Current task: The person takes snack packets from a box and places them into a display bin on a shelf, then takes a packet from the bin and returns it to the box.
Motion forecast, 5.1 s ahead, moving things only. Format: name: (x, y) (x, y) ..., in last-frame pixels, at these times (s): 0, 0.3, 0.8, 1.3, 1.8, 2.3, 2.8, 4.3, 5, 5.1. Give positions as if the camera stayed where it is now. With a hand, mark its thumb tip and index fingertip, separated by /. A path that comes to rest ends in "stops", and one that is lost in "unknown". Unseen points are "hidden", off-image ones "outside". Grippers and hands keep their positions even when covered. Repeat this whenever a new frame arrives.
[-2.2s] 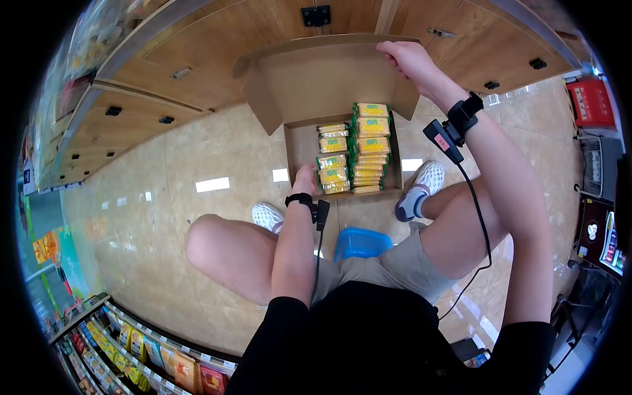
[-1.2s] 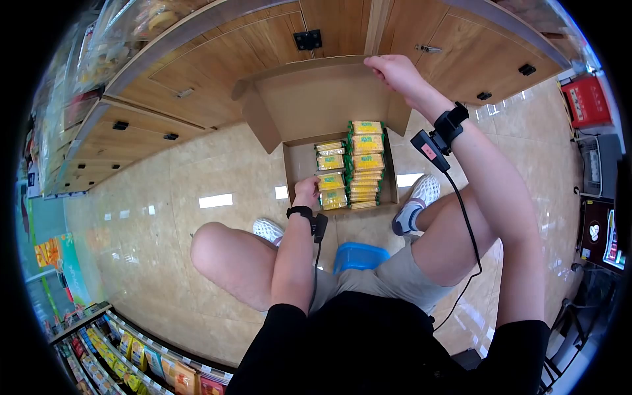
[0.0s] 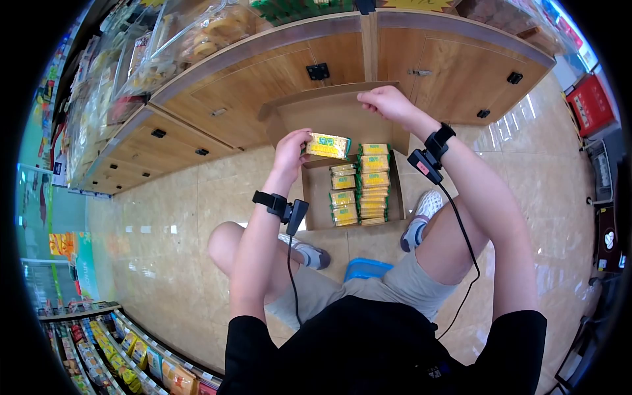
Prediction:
yellow and green cracker packet: (327, 145) (324, 138) (329, 124) (323, 101) (331, 106) (329, 97) (306, 88) (292, 77) stops
left hand: (309, 136)/(312, 131) (304, 124)/(309, 118) (304, 113)/(305, 110) (319, 123)/(322, 125) (325, 124)/(329, 128) (321, 116)/(325, 121) (308, 105)/(315, 111) (297, 103)/(304, 102) stops
right hand: (359, 97)/(367, 110) (340, 111)/(347, 117) (322, 115)/(325, 110) (323, 92)/(331, 91) (331, 95)/(333, 99) (333, 88)/(332, 91) (309, 83)/(315, 83) (297, 78)/(300, 81) (299, 75)/(301, 83) (300, 73)/(304, 81)

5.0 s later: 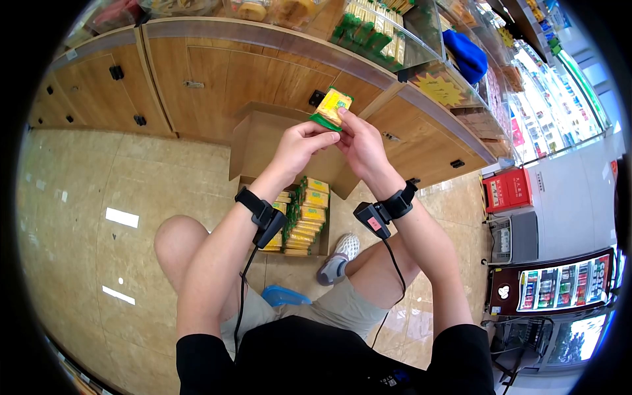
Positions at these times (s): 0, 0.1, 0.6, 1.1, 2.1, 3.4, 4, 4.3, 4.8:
yellow and green cracker packet: (333, 109) (334, 108) (376, 89) (416, 41) (406, 20) (399, 39) hidden hidden hidden
left hand: (335, 134)/(334, 136) (334, 134)/(333, 136) (322, 126)/(323, 129) (313, 120)/(316, 125) unknown
right hand: (345, 110)/(336, 116) (347, 109)/(339, 115) (388, 89)/(384, 93) (431, 41)/(426, 45) (411, 19)/(420, 25) (393, 34)/(397, 39) (424, 17)/(426, 29) (445, 29)/(441, 45) (415, 86)/(415, 100)

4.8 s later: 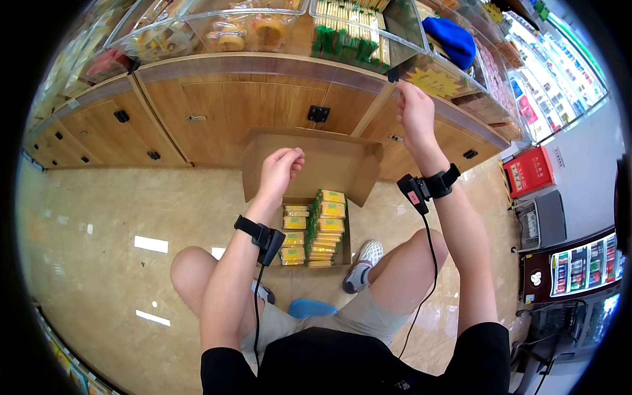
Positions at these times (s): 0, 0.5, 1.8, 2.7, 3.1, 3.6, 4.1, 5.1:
yellow and green cracker packet: hidden hidden (298, 206) (296, 206) (289, 204) (315, 189) (342, 176) (341, 173)
left hand: (298, 150)/(302, 156) (288, 165)/(292, 170) (282, 209)/(281, 212) (282, 209)/(281, 211) (277, 206)/(275, 209) (293, 185)/(293, 187) (316, 169)/(318, 170) (321, 163)/(319, 153)
right hand: (401, 84)/(404, 98) (362, 143)/(368, 153) (348, 160)/(357, 169) (352, 160)/(361, 170) (352, 155)/(358, 166) (355, 154)/(360, 163) (352, 164)/(345, 171) (350, 169)/(340, 160)

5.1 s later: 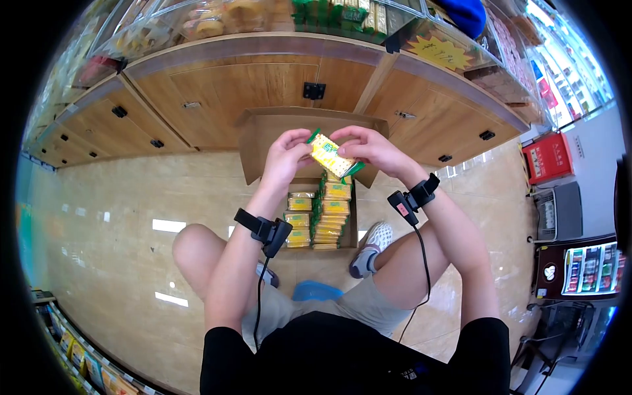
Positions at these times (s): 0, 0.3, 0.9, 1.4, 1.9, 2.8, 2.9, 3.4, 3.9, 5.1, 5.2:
yellow and green cracker packet: (333, 155) (332, 150) (341, 121) (356, 48) outside outside outside (376, 1) (375, 6) hidden hidden
left hand: (311, 145)/(310, 134) (299, 136)/(302, 131) (276, 124)/(283, 119) (271, 123)/(278, 117) (267, 122)/(275, 117) (266, 121)/(274, 115) (266, 121)/(274, 115) (270, 121)/(277, 116) (271, 122)/(278, 116) (274, 127)/(280, 123) unknown
right hand: (342, 151)/(333, 141) (343, 147)/(336, 136) (355, 118)/(348, 105) (371, 41)/(363, 30) outside outside outside outside outside (386, 4)/(394, 4) (384, 0)/(392, 2)

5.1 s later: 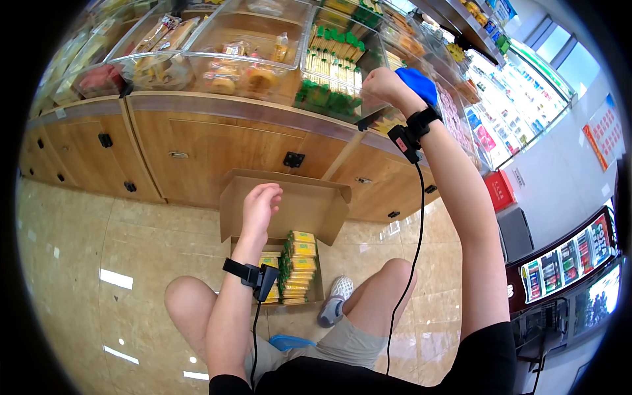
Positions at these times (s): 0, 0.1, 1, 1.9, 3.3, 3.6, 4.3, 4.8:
right hand: (367, 93)/(373, 93) (367, 90)/(372, 91) (393, 116)/(388, 121) (353, 175)/(349, 179) (333, 190)/(331, 196) (333, 193)/(329, 198) (326, 199)/(324, 205) (328, 198)/(326, 204)

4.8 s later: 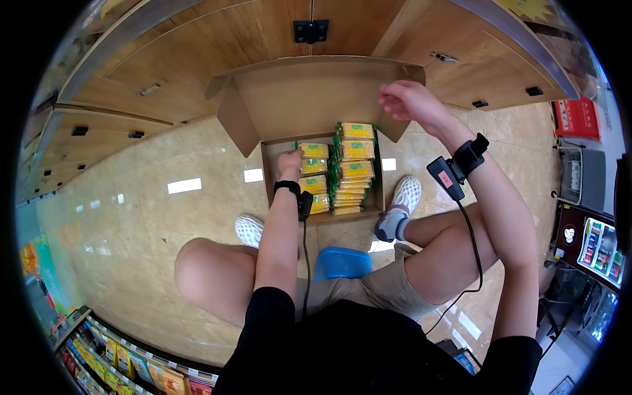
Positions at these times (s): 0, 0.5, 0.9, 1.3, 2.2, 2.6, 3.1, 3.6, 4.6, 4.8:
yellow and green cracker packet: (313, 150) (299, 149) (298, 139) (320, 135) (322, 121) (331, 107) (355, 91) (360, 72) hidden hidden
left hand: (301, 150)/(297, 152) (287, 149)/(285, 149) (279, 137)/(276, 134) (289, 123)/(287, 117) (285, 109)/(287, 97) (269, 99)/(277, 89) (254, 92)/(268, 83) (236, 92)/(251, 80) (235, 92)/(249, 80) (230, 95)/(243, 83)
right hand: (384, 86)/(382, 94) (378, 87)/(377, 96) (370, 87)/(369, 95) (362, 94)/(359, 101) (343, 121)/(332, 100) (356, 108)/(344, 87) (386, 91)/(370, 70) (398, 74)/(377, 50) unknown

